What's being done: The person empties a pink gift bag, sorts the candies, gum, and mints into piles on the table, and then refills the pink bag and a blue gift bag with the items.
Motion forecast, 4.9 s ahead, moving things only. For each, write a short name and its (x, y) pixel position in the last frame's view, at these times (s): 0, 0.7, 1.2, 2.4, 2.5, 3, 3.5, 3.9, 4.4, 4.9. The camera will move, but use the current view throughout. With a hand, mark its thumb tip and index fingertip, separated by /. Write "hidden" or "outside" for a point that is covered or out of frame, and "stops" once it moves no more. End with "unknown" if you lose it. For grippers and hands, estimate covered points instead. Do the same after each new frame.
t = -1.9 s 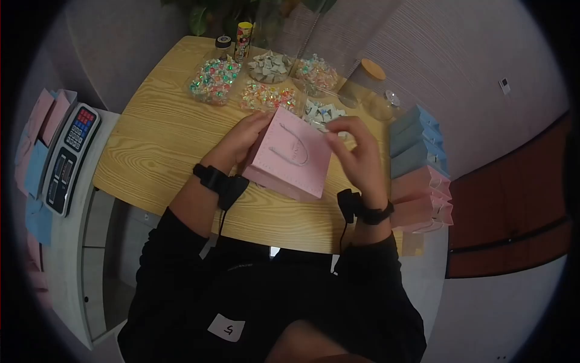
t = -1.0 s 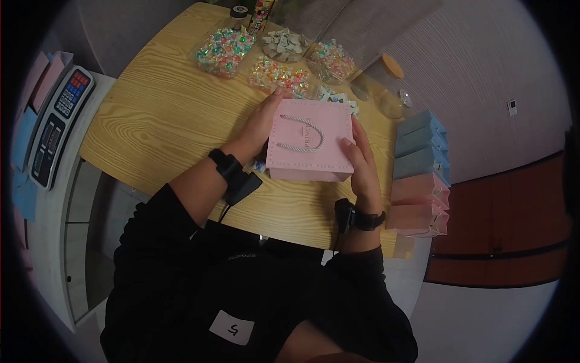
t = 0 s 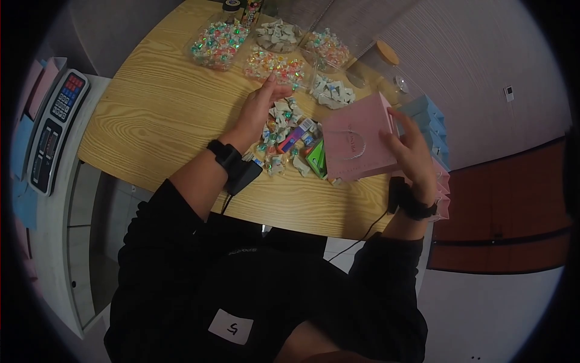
pink gift bag: (361, 138) (375, 131) (377, 118) (338, 94) (332, 89) (125, 53) (140, 68) (143, 49) outside outside
left hand: (269, 74)/(290, 89) (272, 74)/(289, 90) (275, 77)/(288, 91) (316, 134)/(322, 94) (305, 122)/(309, 90) (124, 51)/(108, 64) (110, 64)/(98, 53) (121, 48)/(123, 38) outside outside
right hand: (384, 133)/(391, 112) (398, 144)/(408, 102) (404, 134)/(413, 96) (392, 117)/(375, 95) (392, 115)/(372, 98) (373, 128)/(370, 123) (374, 130)/(371, 125) (376, 131)/(373, 125) (377, 132)/(375, 127) (374, 144)/(375, 139)

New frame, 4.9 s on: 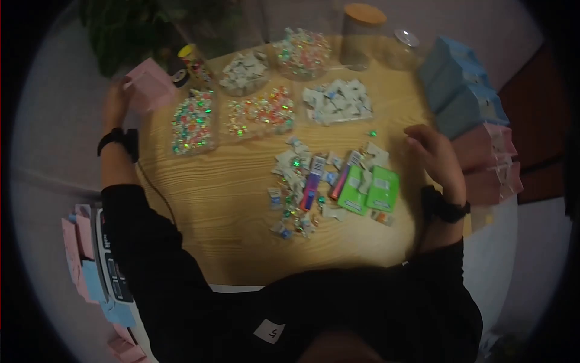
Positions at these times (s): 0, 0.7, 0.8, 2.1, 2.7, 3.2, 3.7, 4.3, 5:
green gum pack: (354, 191) (354, 191) (339, 185) (345, 185) (403, 110) (396, 112) (388, 110) (395, 114) (395, 114)
green gum pack: (382, 189) (355, 190) (361, 192) (349, 189) (406, 106) (400, 108) (391, 106) (399, 112) (399, 112)
purple and pink candy stick: (345, 175) (345, 175) (345, 175) (345, 175) (345, 175) (345, 175) (345, 175) (345, 175) (377, 140)
purple and blue candy stick: (313, 183) (313, 183) (313, 183) (313, 183) (313, 183) (313, 183) (313, 183) (307, 182) (303, 170)
left hand: (129, 84)/(126, 77) (339, 207)/(322, 192) (337, 207)/(318, 190) (344, 207)/(339, 188) (306, 169)/(298, 146) (309, 170)/(302, 148) (306, 168)/(300, 151) (312, 186)/(294, 170) (297, 184)/(291, 163)
right hand: (408, 142)/(408, 132) (364, 202)/(364, 169) (369, 199)/(370, 175) (361, 193)/(357, 175) (417, 107)/(413, 110) (402, 127)/(416, 110) (399, 125)/(405, 107) (404, 125)/(408, 107) (390, 146)/(392, 131)

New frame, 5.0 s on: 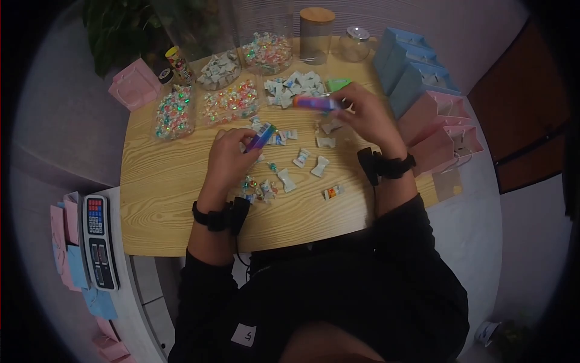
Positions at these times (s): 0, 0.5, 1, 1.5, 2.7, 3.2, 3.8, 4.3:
purple and pink candy stick: (314, 103) (367, 91) (363, 92) (360, 92) stops
purple and blue candy stick: (260, 139) (271, 141) (272, 143) (273, 143) (289, 140) (315, 94) (371, 92) (367, 90)
left hand: (256, 153)/(252, 136) (266, 154)/(265, 137) (267, 155)/(267, 137) (267, 155)/(267, 139) (272, 140)/(270, 127) (260, 128)/(266, 121) (261, 132)/(267, 126) (264, 134)/(269, 127)
right hand: (332, 112)/(333, 101) (370, 101)/(375, 94) (370, 100)/(376, 95) (368, 103)/(374, 100) (303, 153)/(296, 134) (333, 106)/(336, 96) (380, 102)/(384, 95) (376, 105)/(378, 98)

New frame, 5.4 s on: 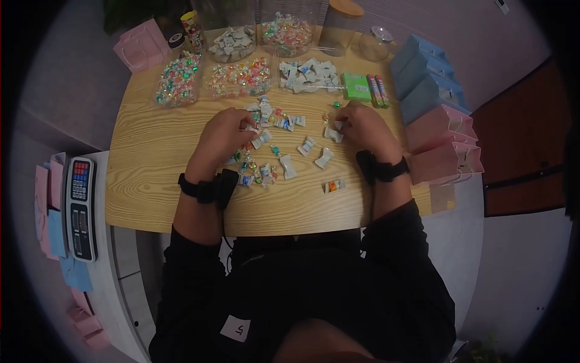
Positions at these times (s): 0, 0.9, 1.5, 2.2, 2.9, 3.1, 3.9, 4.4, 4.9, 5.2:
white wrapped candy: (340, 124) (309, 81) hidden hidden hidden hidden hidden hidden hidden hidden
white wrapped candy: (333, 134) (333, 134) (333, 134) (333, 134) (333, 134) (333, 134) (329, 74) hidden hidden hidden
left hand: (250, 133)/(245, 124) (258, 123)/(261, 110) (270, 130)/(263, 121) (281, 135)/(275, 129) (246, 108)/(244, 103) (255, 112)/(260, 103) (284, 109)/(294, 103) (247, 130)/(247, 116) (254, 131)/(259, 118) (274, 102)/(270, 95)
right hand: (345, 124)/(340, 116) (314, 97)/(313, 88) (304, 132)/(304, 121) (317, 150)/(309, 138) (341, 88)/(346, 80) (343, 110)/(340, 99) (325, 79)/(328, 70) (302, 122)/(299, 110) (299, 109)/(304, 96) (293, 134)/(283, 122)

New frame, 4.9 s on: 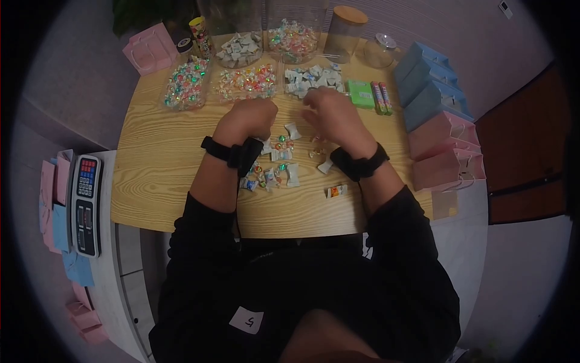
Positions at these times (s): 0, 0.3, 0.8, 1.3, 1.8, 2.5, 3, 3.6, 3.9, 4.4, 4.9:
white wrapped candy: (325, 166) (325, 166) (325, 166) (325, 166) (317, 155) hidden hidden hidden hidden hidden hidden
left hand: (259, 136)/(264, 124) (279, 108)/(275, 101) (282, 78)/(279, 73) (265, 147)/(263, 132) (243, 142)/(238, 130) (268, 147)/(265, 137) (269, 139)/(268, 134) (268, 141)/(275, 131) (266, 142)/(271, 135) (266, 136)/(263, 132) (233, 172)/(227, 160)
right hand: (303, 115)/(309, 102) (298, 139)/(288, 128) (303, 138)/(296, 126) (337, 143)/(336, 126) (321, 162)/(321, 146) (299, 177)/(296, 166) (318, 108)/(317, 107) (300, 141)/(302, 137) (307, 119)/(306, 113) (308, 95)/(304, 98) (289, 166)/(293, 158)

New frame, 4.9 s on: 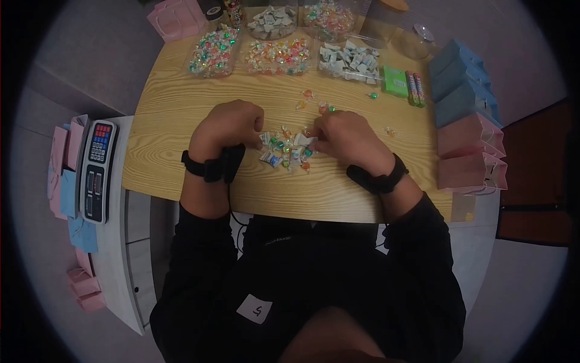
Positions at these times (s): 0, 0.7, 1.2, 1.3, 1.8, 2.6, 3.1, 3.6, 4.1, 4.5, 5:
blue and white wrapped candy: (271, 159) (271, 159) (271, 159) (271, 159) (271, 159) (271, 159) (270, 161) (343, 42) hidden hidden hidden
left hand: (257, 144)/(252, 131) (285, 115)/(278, 103) (323, 79)/(319, 58) (291, 125)/(292, 105) (295, 164)/(298, 149) (332, 50)/(320, 42) (263, 168)/(264, 156) (345, 52)/(334, 45) (300, 93)/(303, 87) (285, 97)/(284, 90) (274, 44)/(270, 37)
right hand: (317, 145)/(322, 137) (360, 122)/(363, 116) (354, 178)/(356, 162) (349, 169)/(349, 155) (379, 79)/(368, 83) (390, 140)/(388, 110) (337, 139)/(334, 112) (341, 134)/(345, 122) (320, 130)/(326, 118) (313, 49)/(313, 46) (324, 113)/(318, 106)

